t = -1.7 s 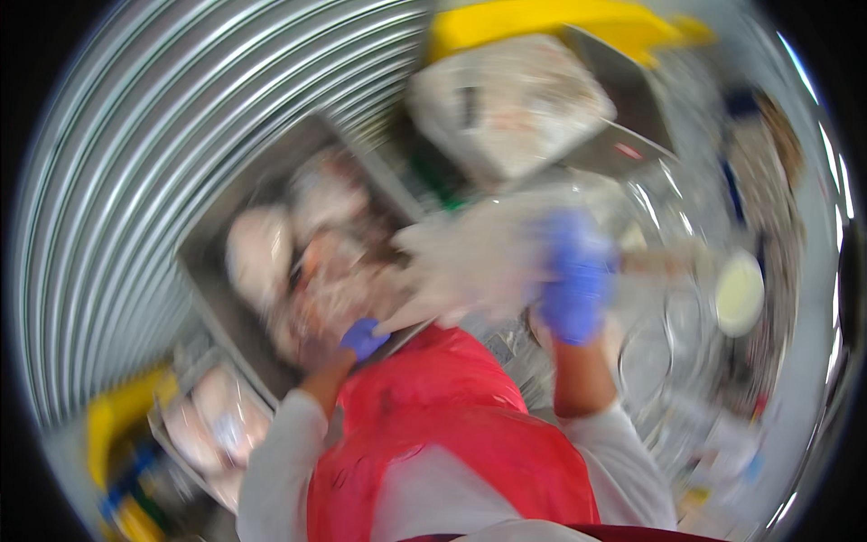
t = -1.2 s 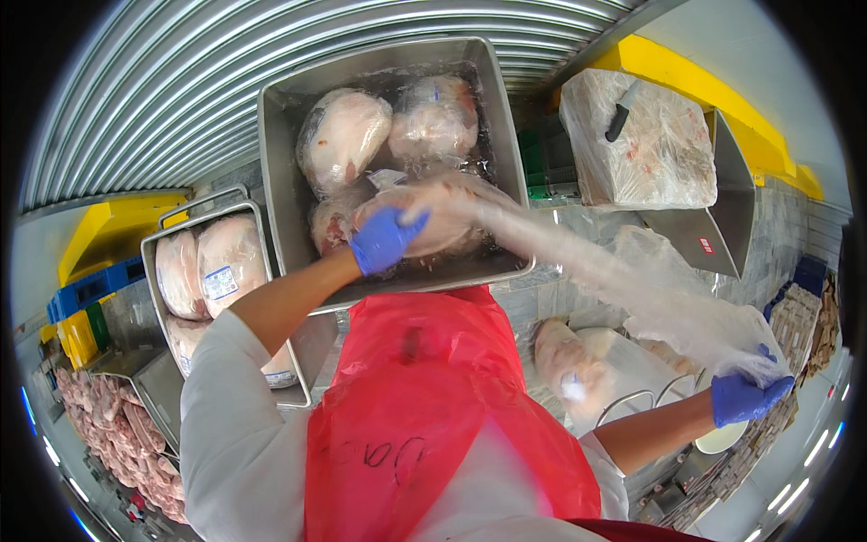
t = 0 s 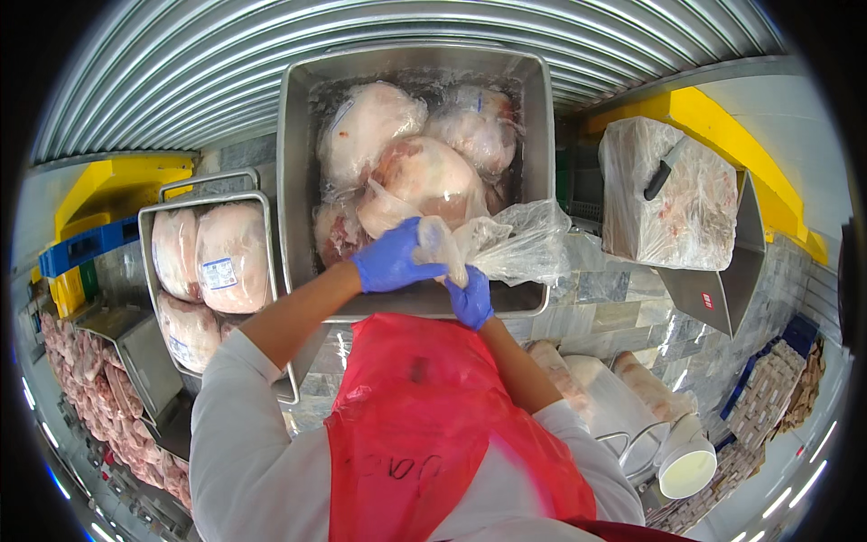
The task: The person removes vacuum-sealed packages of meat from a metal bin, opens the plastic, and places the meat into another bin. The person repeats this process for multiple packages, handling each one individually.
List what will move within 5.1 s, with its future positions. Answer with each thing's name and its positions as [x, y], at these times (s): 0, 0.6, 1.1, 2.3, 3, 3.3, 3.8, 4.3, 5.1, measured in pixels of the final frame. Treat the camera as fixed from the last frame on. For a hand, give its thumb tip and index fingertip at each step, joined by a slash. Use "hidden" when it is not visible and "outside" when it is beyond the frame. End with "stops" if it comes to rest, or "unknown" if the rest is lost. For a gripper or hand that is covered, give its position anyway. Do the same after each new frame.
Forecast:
clear plastic wrap: [494, 244] [524, 244] [617, 191] [541, 284] [554, 279] [607, 333] [510, 233] [626, 257] [623, 257]
large raw pork leg: [423, 187] [432, 228] [429, 177] [422, 228] [421, 235] [432, 239] [428, 256] [430, 198] [430, 234]
left hand: [443, 269]/[437, 245] [418, 273]/[408, 271] [468, 203]/[464, 202] [462, 296]/[459, 282] [467, 303]/[459, 300] [571, 327]/[573, 319] [703, 215]/[727, 160] [451, 261]/[449, 251] [417, 245]/[404, 239]
right hand: [447, 280]/[448, 277] [536, 266]/[536, 251] [678, 214]/[691, 187] [568, 317]/[612, 289] [637, 303]/[653, 286] [661, 363]/[665, 347] [552, 137]/[599, 118] [656, 290]/[637, 249] [701, 261]/[698, 243]

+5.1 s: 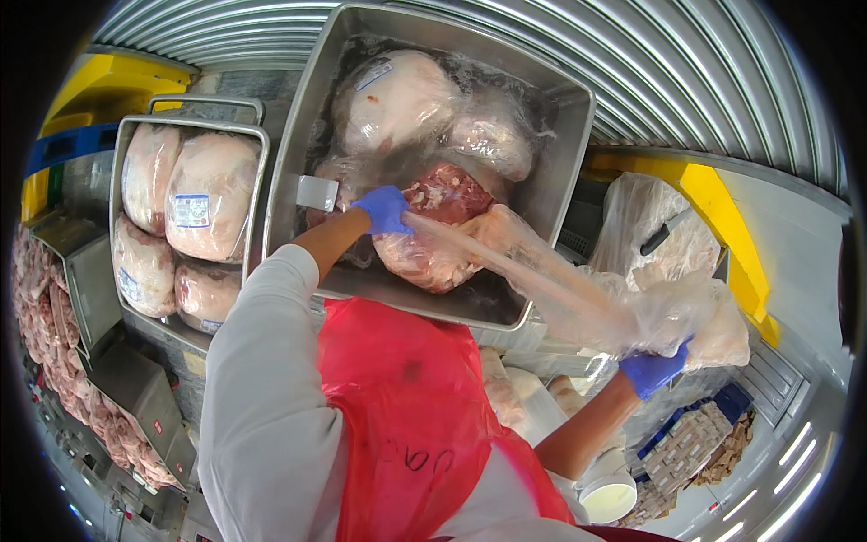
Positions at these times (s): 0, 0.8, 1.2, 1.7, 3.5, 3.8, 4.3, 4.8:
clear plastic wrap: [616, 305] [574, 280] [568, 290] [618, 209] [594, 338] [592, 333] [592, 350] [591, 353]
large raw pork leg: [436, 228] [438, 231] [413, 227] [416, 218] [432, 210] [418, 203] [413, 210] [415, 223]
left hand: [409, 231]/[397, 221] [415, 225]/[410, 232] [582, 165]/[574, 194] [731, 224]/[713, 214] [414, 189]/[434, 188] [436, 195]/[440, 200] [426, 256]/[431, 245] [412, 237]/[414, 240]
right hand: [685, 331]/[684, 313] [611, 285]/[603, 269] [592, 290]/[600, 274] [640, 219]/[652, 212] [619, 371]/[624, 353] [628, 366]/[628, 344] [632, 379]/[632, 361] [623, 380]/[624, 363]

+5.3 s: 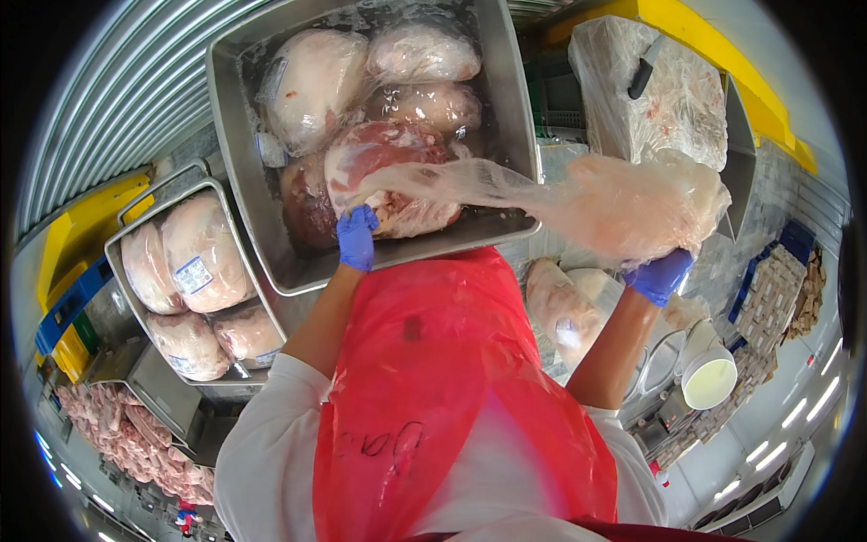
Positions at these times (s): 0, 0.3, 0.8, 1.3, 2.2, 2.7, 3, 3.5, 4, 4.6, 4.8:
clear plastic wrap: [630, 206] [669, 215] [696, 210] [467, 206] [707, 427] [658, 400] [611, 366] stops
left hand: [360, 208]/[366, 215] [354, 175]/[357, 192] [671, 94]/[656, 86] [457, 232]/[467, 92] [727, 434]/[735, 442] [654, 404]/[668, 397] [611, 322]/[608, 313] [357, 213]/[361, 205] [388, 216]/[395, 213] [370, 206]/[387, 192] [359, 192]/[376, 177]
right hand: [688, 227]/[679, 203] [731, 241]/[724, 209] [746, 222]/[741, 177] [496, 185]/[457, 154] [664, 405]/[671, 394] [584, 388]/[585, 388] [612, 366]/[622, 356] [534, 197]/[528, 184] [387, 95]/[397, 94] [374, 103]/[380, 115] [386, 99]/[385, 110]

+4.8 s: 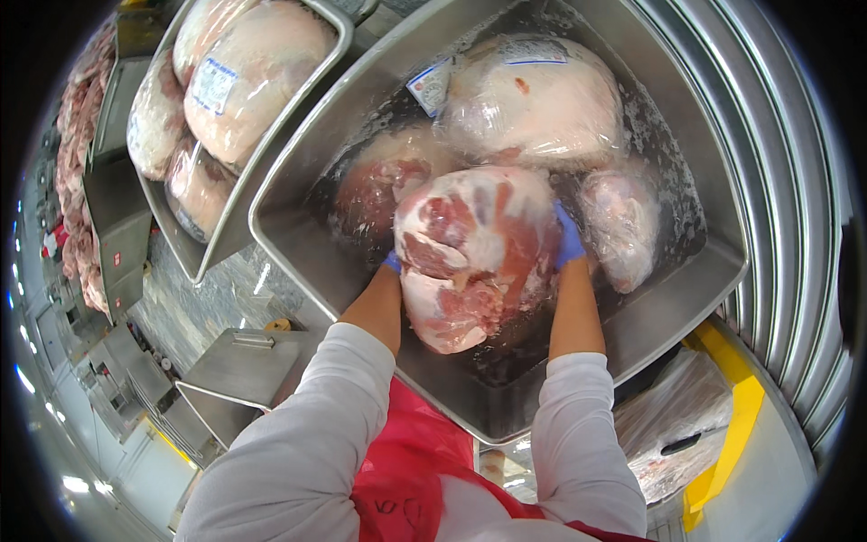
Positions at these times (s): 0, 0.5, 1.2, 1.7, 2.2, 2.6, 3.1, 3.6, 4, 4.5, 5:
large raw pork leg: [477, 255] [547, 351] [537, 384] [525, 364] [421, 291] [281, 364] [234, 322] stops
left hand: [431, 213]/[458, 222] [474, 297]/[513, 304] [435, 353]/[467, 355] [410, 332]/[442, 322] [347, 419]/[359, 392] [287, 451]/[294, 432] [294, 426]/[304, 415] [337, 434]/[344, 411] [436, 492]/[439, 481] outside [497, 533]/[497, 532]
right hand: [559, 201]/[542, 200] [587, 296]/[572, 284] [486, 386]/[485, 348] [631, 305]/[614, 302] [248, 341]/[258, 373] [217, 407]/[241, 387] [563, 212]/[539, 221] [529, 223]/[541, 232] [310, 400]/[323, 385] [391, 540]/[391, 536] outside

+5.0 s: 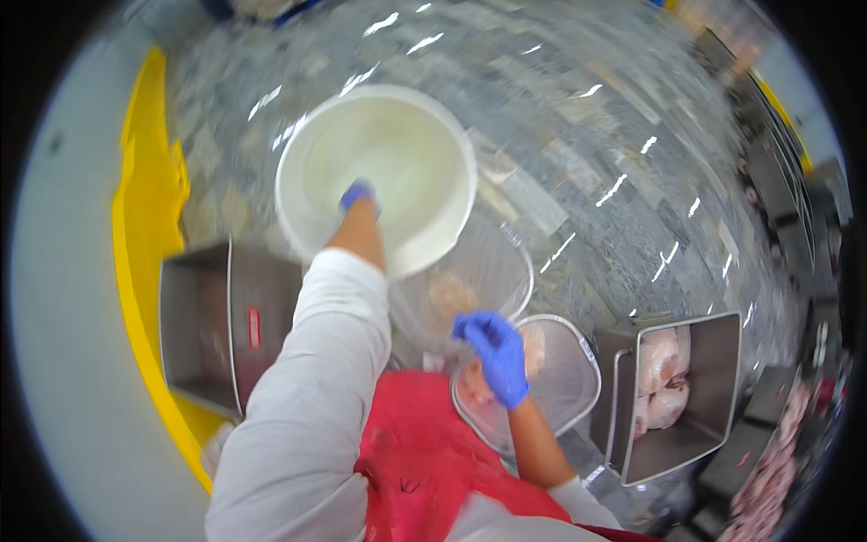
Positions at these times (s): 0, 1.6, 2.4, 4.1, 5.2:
left hand: [359, 198]/[357, 188] [417, 172]/[414, 181] [403, 184]/[400, 187] [673, 450]/[678, 447] [530, 534]/[537, 525]
right hand: [466, 332]/[462, 322] [421, 162]/[407, 170] [397, 166]/[396, 165] outside/[490, 541] [497, 531]/[493, 528]

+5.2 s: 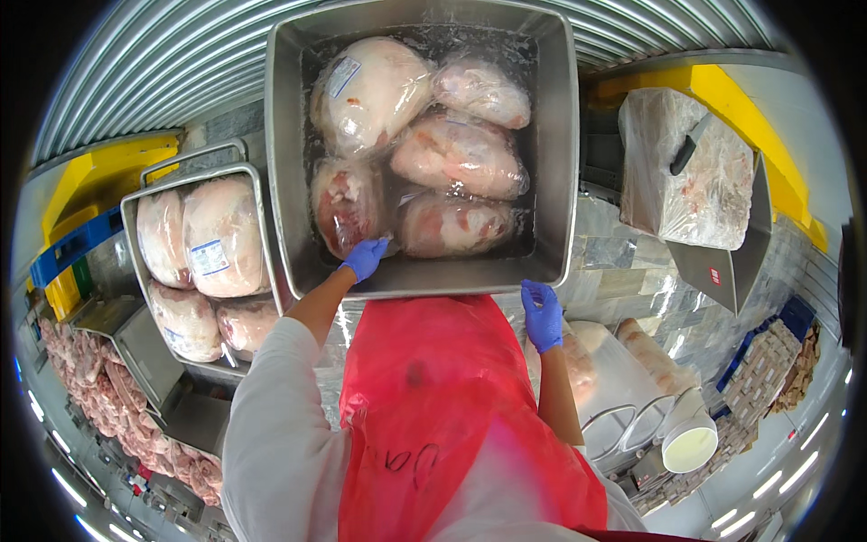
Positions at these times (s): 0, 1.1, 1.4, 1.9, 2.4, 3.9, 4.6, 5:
plastic-wrapped reddish pork cut: [348, 206] [373, 209] [364, 206] [360, 215] [358, 186] [389, 191] stops
left hand: [389, 242]/[386, 252] [266, 169]/[278, 204] [339, 271]/[324, 290] [390, 321]/[360, 320] [248, 152]/[259, 160] [392, 235]/[387, 238] [406, 228]/[395, 200] [414, 233]/[407, 232]
right hand: [526, 292]/[528, 285] [386, 198]/[386, 193] [421, 233]/[418, 222] [443, 227]/[438, 218] [426, 143]/[416, 137] [314, 306]/[315, 298] [332, 317]/[325, 322] [371, 315]/[367, 319]

